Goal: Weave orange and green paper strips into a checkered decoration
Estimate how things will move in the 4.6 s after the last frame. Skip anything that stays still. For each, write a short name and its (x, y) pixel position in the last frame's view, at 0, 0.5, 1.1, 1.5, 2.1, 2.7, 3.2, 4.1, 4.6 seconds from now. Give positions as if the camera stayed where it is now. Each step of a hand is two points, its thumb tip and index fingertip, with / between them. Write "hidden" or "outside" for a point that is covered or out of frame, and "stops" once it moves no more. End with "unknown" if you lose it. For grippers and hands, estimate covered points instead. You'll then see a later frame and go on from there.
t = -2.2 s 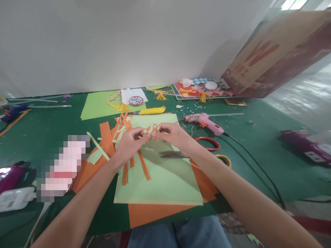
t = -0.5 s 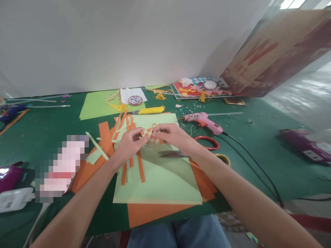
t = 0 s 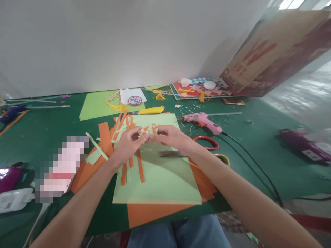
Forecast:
large orange and green woven paper piece: (148, 131) (148, 131) (148, 132) (148, 132) (149, 132) (148, 133) (149, 133) (159, 123) (149, 129)
left hand: (150, 135)/(145, 140) (150, 135)/(144, 141) (151, 137)/(144, 140) (151, 137)/(146, 140) (152, 137)/(145, 141) (151, 138)/(145, 142) (152, 137)/(145, 142) (151, 137)/(144, 147) (149, 132)/(140, 140)
right hand: (149, 136)/(151, 142) (150, 138)/(152, 142) (148, 137)/(154, 139) (151, 135)/(155, 138) (151, 135)/(155, 137) (151, 136)/(155, 138) (152, 136)/(155, 138) (163, 119)/(165, 123) (151, 132)/(153, 135)

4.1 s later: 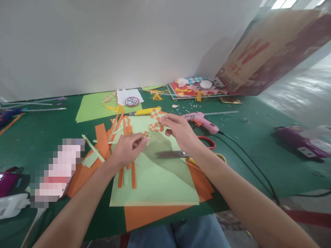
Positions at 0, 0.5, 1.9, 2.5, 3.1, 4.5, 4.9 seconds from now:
large orange and green woven paper piece: (155, 124) (145, 130) (146, 133) (151, 127) (150, 129) (155, 145) (149, 141)
scissors with red and yellow handles: (185, 154) (185, 154) (185, 154) (185, 154) (185, 154) (185, 169) (184, 158)
light green paper sheets: (154, 166) (154, 166) (154, 166) (154, 166) (154, 166) (157, 174) (157, 171)
large orange paper sheet: (199, 185) (199, 185) (199, 185) (199, 185) (199, 185) (210, 203) (210, 197)
left hand: (147, 139)/(141, 149) (145, 134)/(137, 142) (147, 138)/(134, 143) (143, 131)/(143, 141) (143, 132)/(144, 130) (155, 146)/(156, 135) (150, 140)/(148, 133)
right hand: (158, 120)/(161, 124) (147, 133)/(150, 137) (147, 135)/(151, 138) (154, 123)/(158, 127) (153, 127)/(158, 132) (184, 168)/(180, 166) (178, 159)/(174, 157)

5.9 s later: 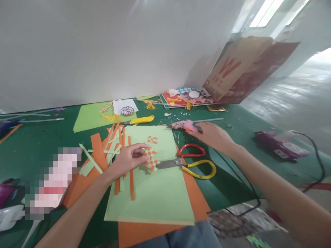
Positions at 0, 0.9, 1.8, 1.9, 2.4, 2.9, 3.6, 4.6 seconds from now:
large orange and green woven paper piece: (151, 158) (144, 146) (140, 143) (140, 143) (140, 144) (148, 154) (140, 145) (139, 145)
pink hot glue gun: (186, 125) (187, 128) (187, 128) (187, 128) (187, 128) (185, 126) (169, 129) (164, 136)
light green paper sheets: (150, 177) (150, 177) (146, 176) (145, 176) (142, 177) stops
large orange paper sheet: (196, 197) (196, 197) (185, 174) (184, 174) (182, 173) (188, 187) stops
left hand: (150, 156)/(150, 149) (143, 146)/(141, 139) (139, 143)/(138, 135) (140, 143)/(138, 135) (140, 143)/(138, 136) (149, 154)/(149, 146) (141, 145)/(137, 139) (140, 145)/(137, 139)
right hand: (191, 130)/(196, 128) (187, 208)/(181, 191) (167, 229)/(151, 194) (170, 229)/(154, 193) (174, 245)/(156, 197) (185, 132)/(193, 133) (173, 136)/(178, 133) (168, 143)/(171, 135)

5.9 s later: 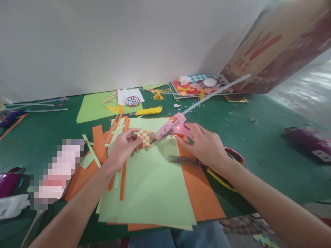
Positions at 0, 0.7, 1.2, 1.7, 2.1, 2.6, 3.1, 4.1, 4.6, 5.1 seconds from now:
large orange and green woven paper piece: (144, 138) (144, 137) (135, 134) (133, 132) (127, 125) (121, 124) (130, 131) (136, 133) stops
small orange and green woven paper piece: (147, 136) (147, 136) (147, 136) (147, 136) (138, 144) (138, 143) (154, 132) (151, 136) (149, 137) (151, 139)
pink hot glue gun: (175, 127) (176, 126) (198, 112) (193, 121) (203, 123) stops
left hand: (145, 137)/(141, 131) (144, 136)/(140, 130) (140, 130)/(137, 128) (134, 129)/(131, 130) (129, 126)/(125, 124) (123, 124)/(119, 127) (134, 129)/(129, 132) (140, 133)/(136, 129) (141, 133)/(138, 132) (143, 136)/(137, 140)
right hand: (178, 135)/(182, 128) (180, 133)/(184, 127) (200, 118)/(208, 121) (186, 126)/(192, 128) (138, 148)/(140, 142) (138, 144)/(142, 142) (152, 130)/(158, 127) (145, 134)/(158, 138) (143, 140)/(154, 138) (143, 140)/(150, 140)

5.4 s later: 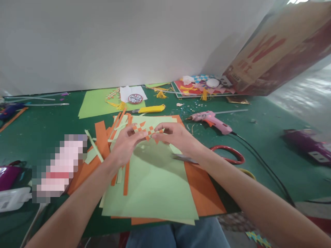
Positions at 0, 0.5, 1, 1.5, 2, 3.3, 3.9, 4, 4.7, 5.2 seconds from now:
left hand: (149, 132)/(144, 133) (149, 132)/(144, 132) (147, 131)/(141, 127) (146, 133)/(141, 124) (148, 131)/(145, 128) (147, 133)/(141, 135) (150, 132)/(147, 137) (151, 133)/(148, 137) (148, 129)/(144, 133) (149, 130)/(144, 132)
right hand: (150, 136)/(155, 137) (150, 137)/(156, 137) (151, 135)/(158, 137) (153, 135)/(159, 137) (151, 139)/(156, 141) (165, 120)/(167, 126) (155, 132)/(157, 138) (155, 136)/(158, 140) (207, 111)/(213, 111) (204, 120)/(215, 121)

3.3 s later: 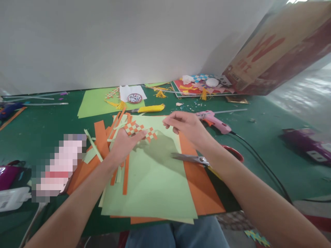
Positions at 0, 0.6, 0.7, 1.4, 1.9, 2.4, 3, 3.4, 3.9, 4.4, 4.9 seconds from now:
pink hot glue gun: (210, 119) (210, 119) (210, 119) (210, 119) (207, 115) (180, 106) (173, 110) (173, 110) (172, 112) (174, 109) (174, 109)
left hand: (146, 132)/(140, 134) (149, 132)/(146, 137) (150, 133)/(147, 137) (147, 129)/(143, 132) (148, 130)/(143, 132) (146, 130)/(142, 133) stops
right hand: (164, 120)/(166, 126) (155, 132)/(156, 137) (154, 135)/(157, 140) (206, 111)/(212, 110) (204, 120)/(214, 121) (179, 115)/(185, 108) (175, 118)/(179, 113) (174, 118)/(178, 114) (175, 119)/(177, 115) (176, 117)/(179, 112) (176, 117)/(179, 112)

